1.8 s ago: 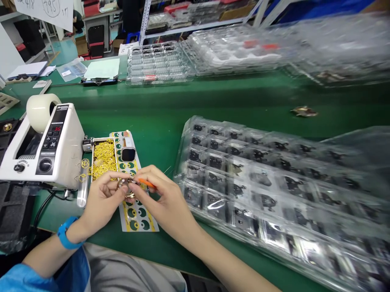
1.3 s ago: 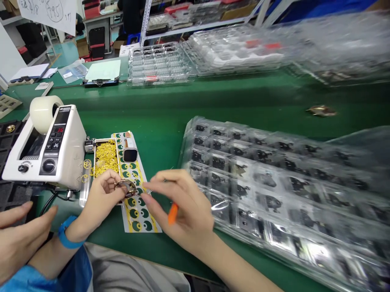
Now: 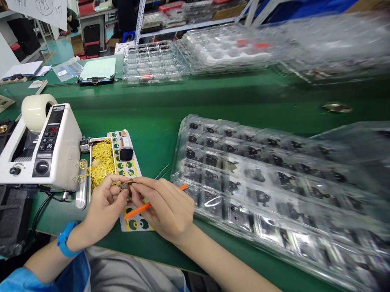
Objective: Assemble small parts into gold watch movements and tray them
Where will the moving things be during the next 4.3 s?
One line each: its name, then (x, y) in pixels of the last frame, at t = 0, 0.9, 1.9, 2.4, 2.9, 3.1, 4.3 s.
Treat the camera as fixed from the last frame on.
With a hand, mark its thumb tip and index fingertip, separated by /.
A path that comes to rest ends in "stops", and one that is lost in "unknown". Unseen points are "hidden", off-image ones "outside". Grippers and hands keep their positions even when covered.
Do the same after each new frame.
orange plastic pry stick: (155, 203) (154, 216) (164, 195) (184, 198) (171, 188) (166, 184) (159, 180)
round gold watch case: (126, 189) (118, 195) (111, 189) (134, 186) (132, 193) (131, 196) (136, 189)
left hand: (138, 189)/(129, 183) (135, 202)/(122, 193) (119, 187)/(120, 191) (72, 204)/(78, 198) (40, 204)/(42, 215) (39, 198)/(42, 218) (132, 191)/(123, 201)
right hand: (136, 187)/(130, 190) (132, 198)/(132, 207) (135, 183)/(140, 203) (144, 189)/(146, 190) unknown

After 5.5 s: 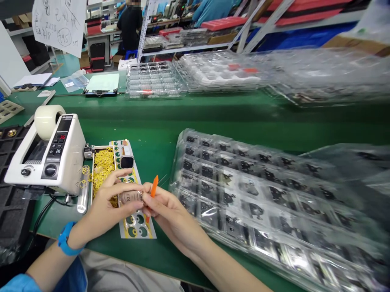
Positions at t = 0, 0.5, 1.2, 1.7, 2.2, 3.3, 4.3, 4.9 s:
orange plastic pry stick: (153, 193) (155, 204) (132, 117) (231, 181) (230, 186) (183, 220) (199, 232) (160, 225)
round gold watch case: (131, 200) (131, 222) (149, 145) (156, 117) stops
round gold watch case: outside outside hidden hidden hidden (129, 190) (138, 199) (139, 207)
left hand: (139, 203)/(147, 189) (127, 227)/(135, 203) (4, 132)/(2, 133) unknown
right hand: (142, 194)/(137, 200) (150, 202)/(138, 205) (130, 120)/(132, 126) (203, 171)/(201, 183) (206, 172)/(185, 192) (158, 212)/(146, 211) (172, 206)/(155, 204) (142, 201)/(135, 203)

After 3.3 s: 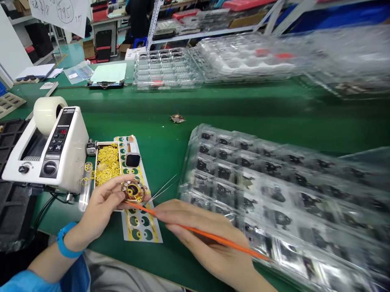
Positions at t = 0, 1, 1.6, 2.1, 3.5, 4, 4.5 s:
orange plastic pry stick: (198, 231) (218, 246) (169, 232) (183, 214) (216, 214) (167, 213) (187, 214)
round gold watch case: (133, 191) (146, 202) (151, 211) (145, 204) (136, 200) (146, 199) (129, 183)
left hand: (130, 192)/(137, 177) (144, 204)/(150, 185) (154, 214)/(160, 193) (148, 201)/(146, 187) (147, 199)/(141, 189) (143, 208)/(151, 188) (129, 188)/(128, 171)
right hand: (167, 218)/(154, 218) (184, 213)/(163, 209) (149, 204)/(141, 205) (148, 229)/(131, 223) (180, 198)/(161, 204) (152, 195)/(147, 200) (145, 208)/(152, 219)

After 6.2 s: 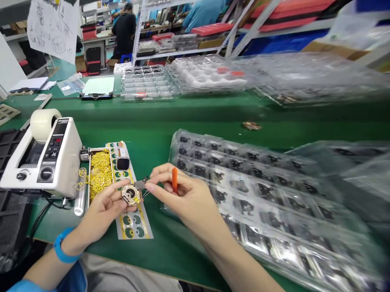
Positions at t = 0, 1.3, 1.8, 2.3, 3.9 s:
orange plastic pry stick: (175, 180) (146, 201) (151, 208) (152, 215) (167, 210)
round gold watch case: (130, 195) (128, 196) (127, 196) (129, 199) (124, 203)
small grey watch component: (140, 185) (128, 196) hidden hidden hidden
left hand: (130, 200)/(133, 180) (135, 194)/(129, 188) (128, 196)/(127, 199) (136, 195)/(129, 195) (133, 196)/(122, 199)
right hand: (146, 182)/(148, 190) (136, 192)/(137, 198) (137, 198)/(137, 198) (135, 194)/(133, 194) (140, 195)/(137, 193)

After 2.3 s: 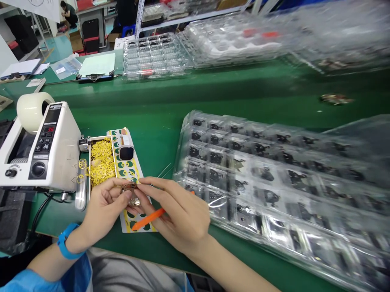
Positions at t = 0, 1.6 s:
orange plastic pry stick: (160, 213) (178, 207)
left hand: (140, 191)/(132, 188) (137, 192)/(124, 193)

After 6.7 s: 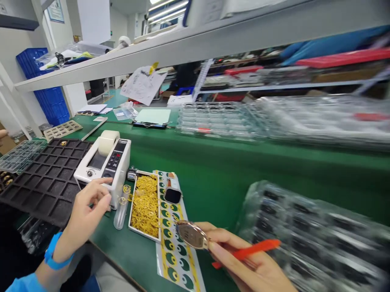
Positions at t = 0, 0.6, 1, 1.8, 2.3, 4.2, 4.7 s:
orange plastic pry stick: (246, 253) (235, 242) (234, 238) (242, 239) (229, 241) hidden hidden
round gold watch case: (193, 235) (188, 228) (188, 228) (191, 225) (184, 231) (222, 162) hidden
round gold watch case: hidden hidden hidden hidden hidden (63, 141) (51, 136)
left hand: (110, 196)/(110, 208) (196, 223)/(174, 233) (189, 223)/(174, 232) (171, 211)/(165, 216) (202, 247)/(204, 231) (70, 128)/(69, 127) (55, 133)/(54, 131)
right hand: (206, 238)/(194, 244) (211, 225)/(202, 239) (206, 221)/(201, 239) (209, 221)/(204, 238) (201, 223)/(196, 238) unknown

